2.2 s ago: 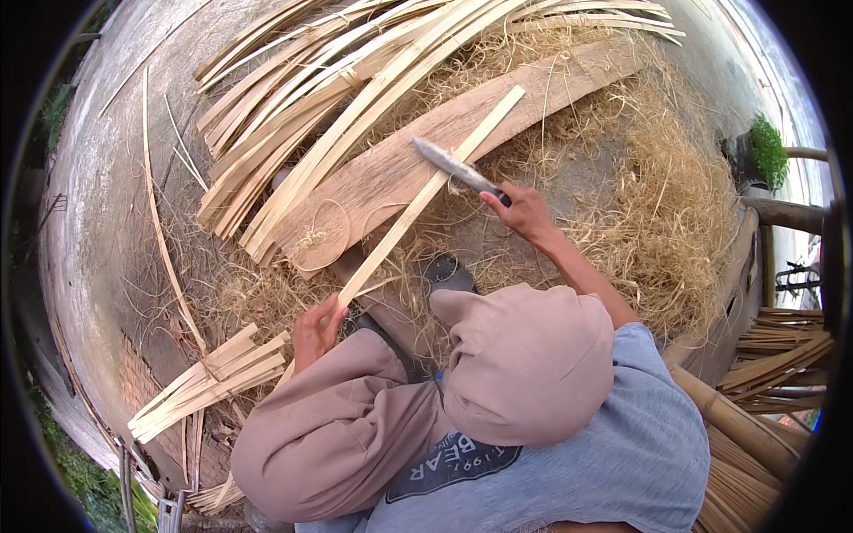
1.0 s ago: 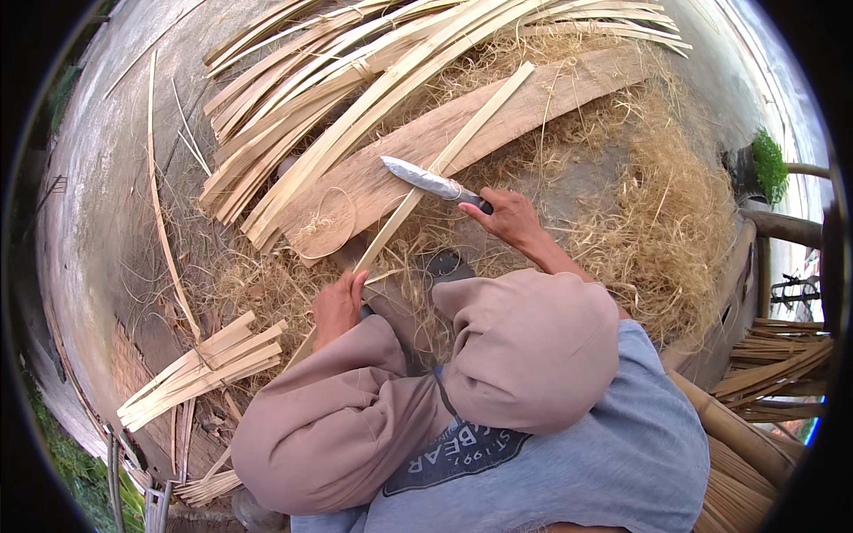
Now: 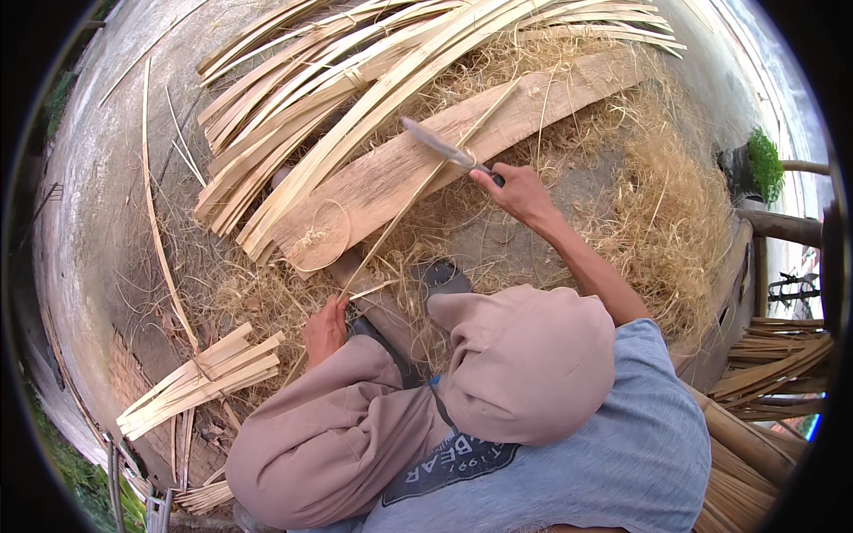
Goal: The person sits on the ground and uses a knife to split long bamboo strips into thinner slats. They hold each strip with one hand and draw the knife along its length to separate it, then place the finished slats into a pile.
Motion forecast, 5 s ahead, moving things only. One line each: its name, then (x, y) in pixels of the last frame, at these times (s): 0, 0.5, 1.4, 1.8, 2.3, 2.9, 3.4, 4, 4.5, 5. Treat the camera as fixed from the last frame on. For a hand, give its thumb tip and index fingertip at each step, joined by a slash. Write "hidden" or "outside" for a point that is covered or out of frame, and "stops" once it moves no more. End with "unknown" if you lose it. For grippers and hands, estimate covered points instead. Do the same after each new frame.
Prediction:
knife with black handle: (460, 157) (523, 112) (419, 255) (513, 139) (550, 120) (481, 149) (531, 121) (477, 163) (503, 141) (554, 127)
pale bamboo strip: (381, 240) (384, 237) (395, 240) (398, 239) (398, 239) (397, 232) (400, 231) (399, 220) (398, 219) (368, 228)
left hand: (345, 300)/(336, 307) (345, 301)/(338, 307) (374, 270)/(372, 255) (372, 266)/(372, 259) (371, 268)/(370, 256) (368, 266)/(366, 274) (369, 265)/(364, 275) (362, 253)/(363, 283) (365, 250)/(363, 284) (354, 246)/(359, 267)
right hand: (479, 175)/(503, 189) (527, 125)/(546, 152) (451, 256)/(475, 254) (524, 160)/(539, 184) (555, 137)/(564, 167) (497, 169)/(515, 189) (536, 137)/(554, 165) (491, 184)/(511, 203) (521, 146)/(541, 170) (553, 136)/(565, 165)

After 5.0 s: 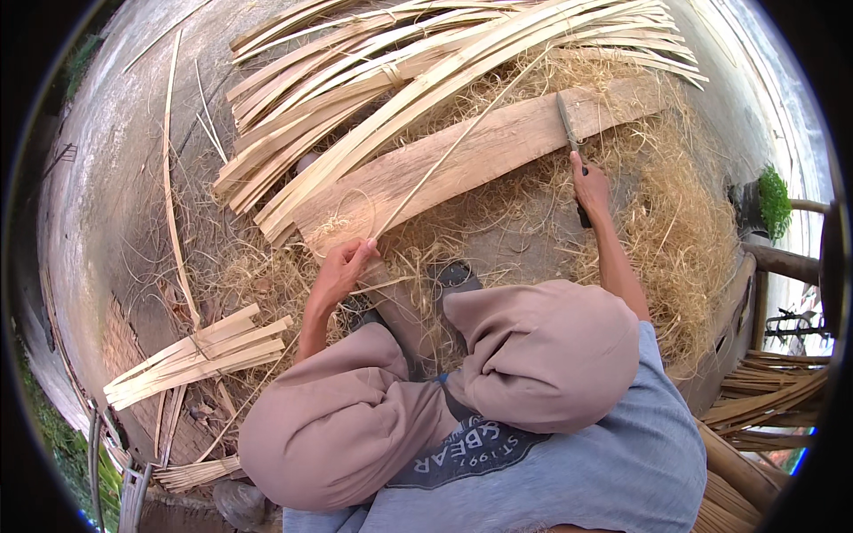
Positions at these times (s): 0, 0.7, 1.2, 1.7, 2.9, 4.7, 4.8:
knife with black handle: (573, 144) (538, 153) (531, 142) (475, 178) (477, 186) (586, 139) (586, 139)
pale bamboo strip: (388, 224) (370, 264) (396, 226) (400, 225) (403, 219) (239, 333) (240, 331)
left hand: (373, 240)/(375, 261) (305, 341)/(292, 324) (372, 247)/(372, 265) (377, 248)/(371, 258) (377, 253)/(370, 241) (317, 300)/(334, 289) (319, 296)/(336, 284)
right hand: (572, 153)/(580, 182) (534, 174)/(547, 196) (531, 154)/(545, 180) (493, 197)/(514, 209) (488, 213)/(505, 225) (352, 295)/(360, 281) (353, 296)/(362, 282)

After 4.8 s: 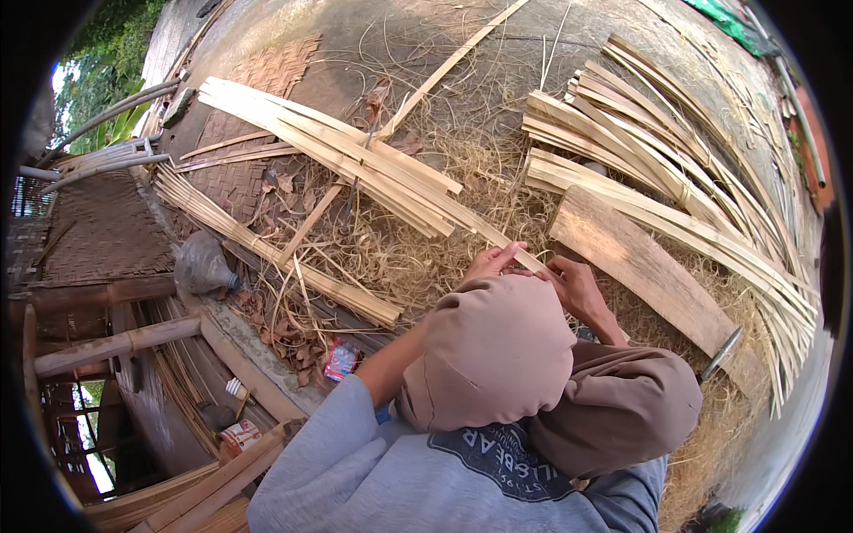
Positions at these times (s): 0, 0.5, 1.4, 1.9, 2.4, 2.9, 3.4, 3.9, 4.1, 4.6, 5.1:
knife with black handle: (717, 361) (717, 361) (717, 361) (717, 361) (717, 361) (714, 371) (698, 430) (705, 443) (721, 392) (674, 312) (692, 344)
pale bamboo strip: (407, 181) (418, 179) (378, 167) (351, 157) (351, 157) hidden hidden hidden hidden hidden hidden
long pale bamboo strip: hidden hidden hidden hidden hidden hidden (693, 220) (721, 206) (696, 267) (662, 296) (673, 301)
left hand: (514, 244)/(525, 251) (459, 198)/(468, 200) (454, 209)/(457, 213) (378, 193)/(370, 188) (612, 135)/(600, 137) (579, 187)/(572, 169) (585, 181)/(577, 160) (625, 172)/(611, 155) (579, 239)/(570, 220) (551, 279)/(556, 259) (552, 274)/(551, 259)
right hand: (540, 275)/(548, 274) (571, 281)/(572, 295) (563, 281)/(558, 296) (594, 282)/(584, 296) (692, 372)/(708, 381) (681, 382)/(690, 389) (683, 422)/(674, 423) (677, 427)/(670, 427) (685, 388)/(686, 395) (637, 326)/(633, 343) (652, 356)/(644, 372)

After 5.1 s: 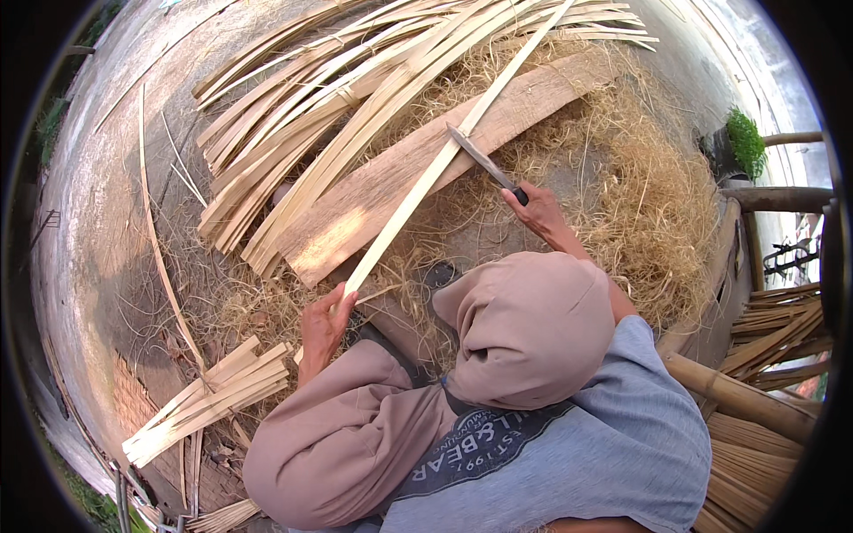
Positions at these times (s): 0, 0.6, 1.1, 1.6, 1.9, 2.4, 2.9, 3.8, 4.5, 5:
knife with black handle: (490, 167) (466, 179) (476, 158) (405, 241) (458, 166) (452, 173) (401, 272) (544, 112) (485, 150) (539, 128)
long pale bamboo strip: (446, 155) (432, 179) (427, 175) (422, 180) (430, 166) (408, 196) (422, 173) (404, 202) (433, 160) (447, 151)
left hand: (351, 296)/(341, 284) (326, 341)/(313, 331) (318, 345)/(304, 333) (336, 334)/(321, 336) (343, 315)/(328, 328) (314, 370)/(304, 370) (328, 318)/(320, 311) (286, 395)/(278, 385) (320, 303)/(321, 317) (343, 279)/(338, 294)
right hand: (498, 199)/(514, 211) (487, 199)/(507, 195) (486, 187)/(507, 195) (432, 259)/(454, 254) (469, 194)/(491, 202) (471, 194)/(495, 200) (435, 277)/(454, 266) (544, 125)/(555, 149) (492, 167)/(508, 186) (539, 136)/(550, 163)

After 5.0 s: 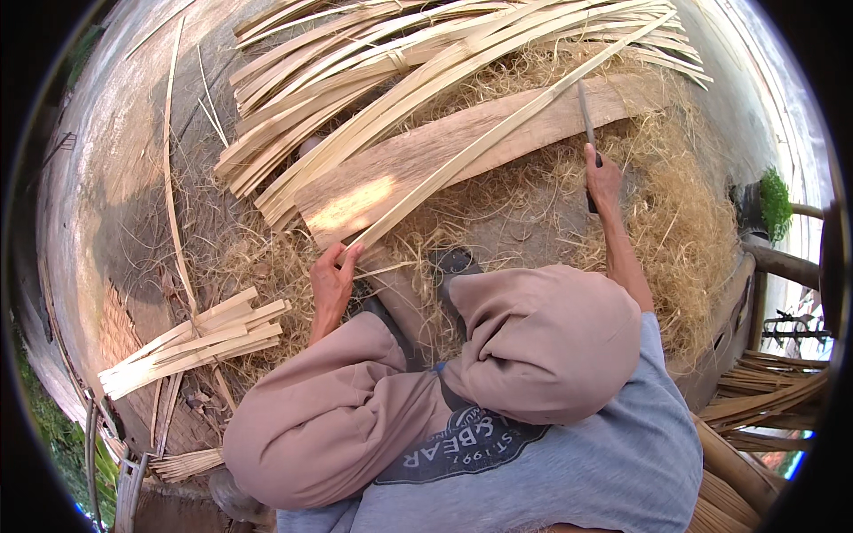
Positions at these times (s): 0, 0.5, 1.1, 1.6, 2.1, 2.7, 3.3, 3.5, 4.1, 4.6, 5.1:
knife with black handle: (590, 139) (475, 177) (483, 186) (438, 214) (416, 242) (490, 165) (527, 143) (562, 139) (480, 178) (617, 131) (497, 165)
long pale bamboo strip: (490, 139) (488, 138) (489, 143) (485, 139) (483, 140) (478, 138) (491, 134) (489, 137) (477, 149) (445, 179) (461, 154)
left hand: (359, 246)/(350, 260) (360, 246)/(350, 260) (362, 243)/(359, 259) (357, 243)/(359, 260) (359, 244)/(360, 258) (356, 243)/(374, 271) (379, 244)/(385, 266) (374, 252)/(379, 273) (349, 278)/(355, 300) (292, 332)/(300, 351) (326, 278)/(331, 299)
right hand: (584, 145)/(589, 174) (496, 203)/(517, 206) (497, 213)/(515, 218) (463, 241)/(483, 234) (444, 260)/(469, 256) (496, 190)/(513, 202) (534, 169)/(551, 188) (560, 150)/(570, 177) (502, 199)/(523, 205) (608, 133)/(612, 161) (506, 193)/(522, 208)

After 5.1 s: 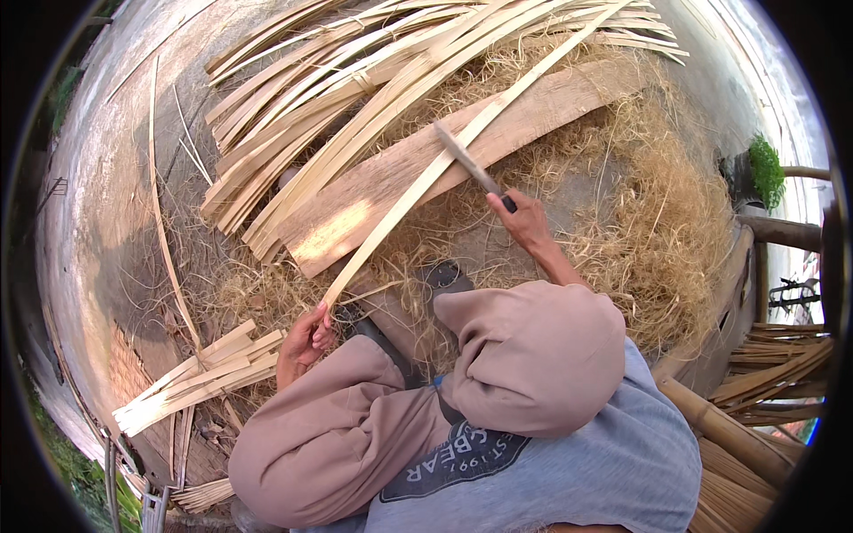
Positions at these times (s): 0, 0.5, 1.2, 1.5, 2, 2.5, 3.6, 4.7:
knife with black handle: (477, 172) (610, 117) (380, 313) (421, 221) (434, 197) (375, 293) (400, 249) (397, 249)
long pale bamboo strip: (440, 165) (429, 184) (428, 158) (471, 120) (480, 107) stops
left hand: (319, 302)/(326, 322) (280, 351)/(288, 372) (409, 171)/(381, 176) (462, 133)/(449, 133) (474, 112)/(472, 116) (480, 109)/(471, 109) (487, 119)/(472, 113) (482, 121)/(468, 117)
right hand: (488, 200)/(507, 212) (600, 120)/(606, 146) (414, 314)/(420, 308) (437, 247)/(433, 256) (428, 259)/(427, 248) (410, 282)/(406, 269) (419, 271)/(421, 256) (424, 282)/(422, 265)

